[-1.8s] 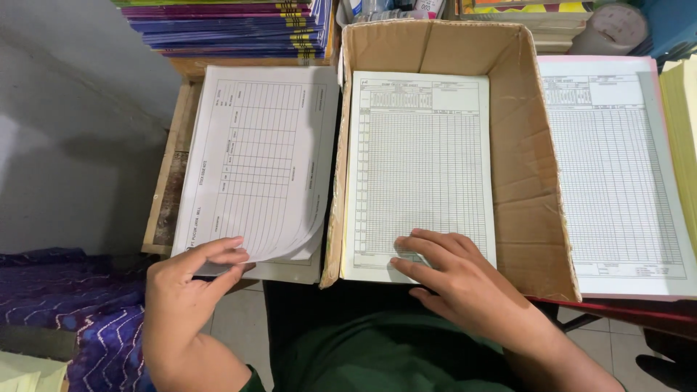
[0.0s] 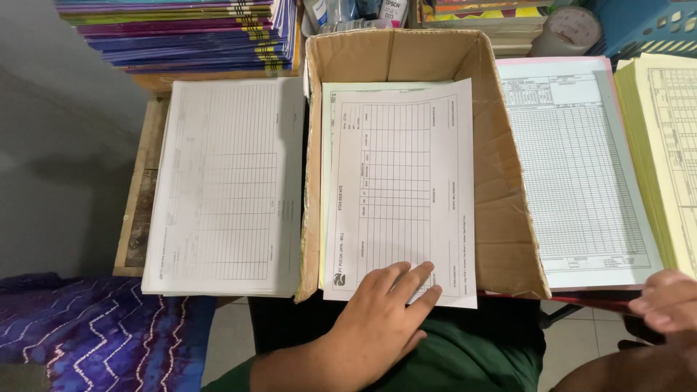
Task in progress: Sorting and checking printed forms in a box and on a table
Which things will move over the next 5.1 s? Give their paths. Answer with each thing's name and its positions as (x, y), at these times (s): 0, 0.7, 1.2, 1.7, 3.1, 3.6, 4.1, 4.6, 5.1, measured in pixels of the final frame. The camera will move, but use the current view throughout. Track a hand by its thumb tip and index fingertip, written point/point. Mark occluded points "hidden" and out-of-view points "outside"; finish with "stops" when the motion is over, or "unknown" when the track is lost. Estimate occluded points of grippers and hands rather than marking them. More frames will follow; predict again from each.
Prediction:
yellow printed form: (673, 158) (673, 158) (673, 158) (673, 158) hidden hidden (664, 205) (398, 179) (394, 183)
left hand: (422, 332)/(436, 288) (411, 297)/(422, 249) (371, 329)/(366, 318) (305, 325)/(291, 224) (252, 253)/(251, 227) (255, 254)/(256, 227) (273, 251)/(266, 231) stops

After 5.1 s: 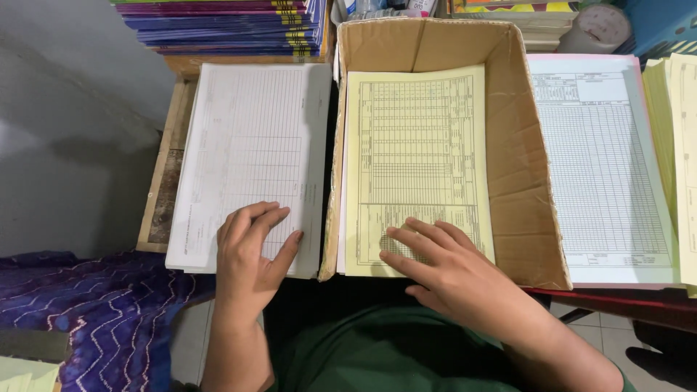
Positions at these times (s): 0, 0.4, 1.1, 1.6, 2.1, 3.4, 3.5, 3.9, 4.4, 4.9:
pale blue grid form: (597, 170) (597, 170) (597, 170) (597, 170) (590, 175) (586, 170) (590, 171) (592, 168) (622, 173) (427, 160)
left hand: (296, 233)/(287, 212) (296, 233)/(287, 213) (297, 233)/(288, 212) (282, 240)/(279, 231) (280, 252)/(274, 241) (248, 274)/(257, 256) (247, 270)/(248, 246) (246, 263)/(235, 249) (244, 259)/(225, 230) (240, 263)/(225, 233)
right hand: (409, 288)/(385, 258) (401, 283)/(382, 250) (418, 330)/(396, 301) (581, 292)/(572, 265) (619, 278)/(616, 256) (626, 269)/(626, 259) (616, 270)/(602, 263) (609, 280)/(581, 252) (691, 277)/(673, 249) (423, 275)/(407, 256)

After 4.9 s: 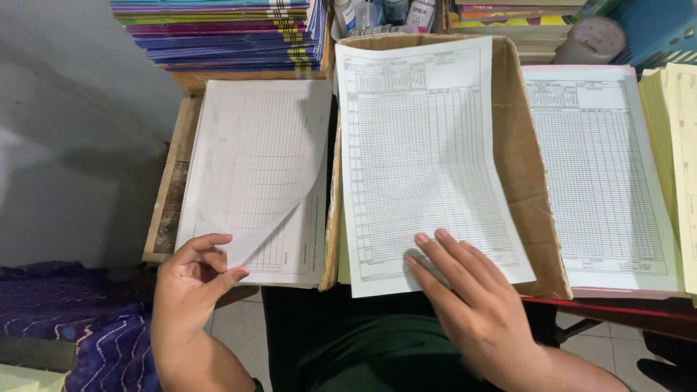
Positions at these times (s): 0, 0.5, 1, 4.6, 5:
pale blue grid form: (427, 169) (414, 182) (411, 186) hidden hidden
faintly printed white form: (259, 172) (258, 168) (217, 160) (414, 187) (414, 187)
yellow form with emblem: (685, 169) hidden hidden (592, 167) (434, 178)
left hand: (245, 271)/(231, 241) (223, 248)/(218, 253) (227, 278)/(202, 264) (279, 290)/(278, 259) (282, 290)/(278, 257)
right hand: (425, 283)/(409, 263) (390, 286)/(384, 269) (386, 286)/(377, 269) (643, 279)/(619, 269) (419, 283)/(405, 263)

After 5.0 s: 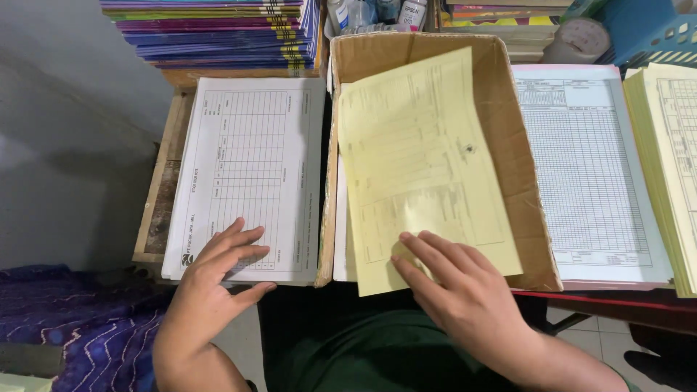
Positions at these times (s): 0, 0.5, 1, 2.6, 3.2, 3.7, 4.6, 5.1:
yellow form with emblem: (425, 174) (406, 182) (406, 180) (406, 180) (406, 180) (406, 180) hidden hidden
pale blue grid form: (583, 174) (583, 174) (583, 174) hidden (407, 169) (404, 175) hidden hidden
white printed form with logo: (248, 180) (248, 180) (248, 180) (249, 173) (251, 169) (235, 165) (412, 155) (405, 186)
left hand: (274, 288)/(270, 255) (273, 288)/(269, 256) (269, 286)/(268, 255) (246, 271)/(252, 260) (247, 262)/(252, 248) (182, 241)/(180, 229) (440, 262)/(452, 256) (440, 303)/(455, 268)
right hand: (411, 278)/(397, 259) (393, 287)/(378, 246) (538, 365)/(522, 339) unknown

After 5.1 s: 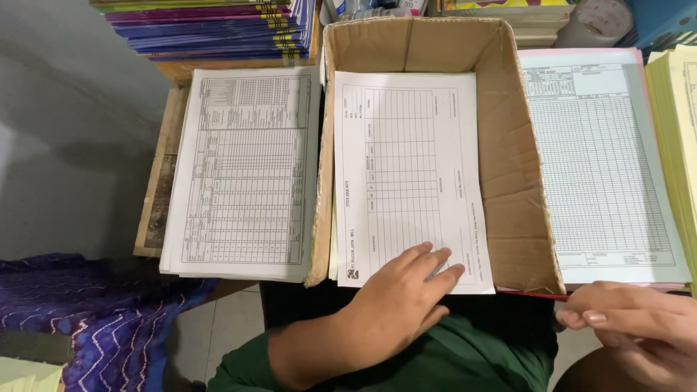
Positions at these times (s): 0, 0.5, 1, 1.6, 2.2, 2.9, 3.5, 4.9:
left hand: (445, 304)/(460, 268) (414, 305)/(438, 257) (415, 306)/(425, 253) (416, 291)/(425, 233) (338, 306)/(304, 211) (422, 329)/(426, 329) (417, 281)/(425, 248) (232, 275)/(238, 256)
right hand: (603, 323)/(588, 316) (592, 298)/(587, 285) (582, 300)/(575, 289) (583, 300)/(574, 286) (588, 286)/(584, 202) (617, 273)/(622, 198) (616, 265)/(625, 212) unknown

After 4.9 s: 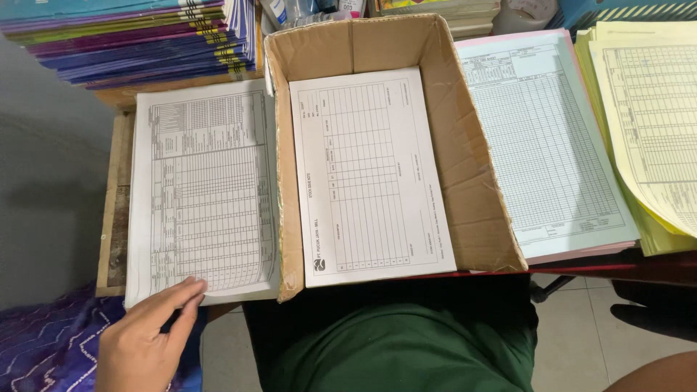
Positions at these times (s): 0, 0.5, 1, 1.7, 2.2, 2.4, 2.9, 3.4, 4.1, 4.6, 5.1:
yellow printed form: hidden hidden (525, 163) (363, 171) (363, 178) stops
pale blue grid form: (539, 144) (539, 144) (539, 144) (539, 144) (539, 144) (539, 144) (539, 144) (539, 144) (533, 149) (533, 148) (558, 148)
left hand: (197, 304)/(201, 284) (202, 299)/(198, 283) (211, 298)/(214, 276) (214, 296)/(216, 276) (214, 296)/(216, 276) (214, 296)/(216, 275) (215, 295)/(217, 275) (215, 296)/(216, 275) (208, 295)/(215, 281) stops

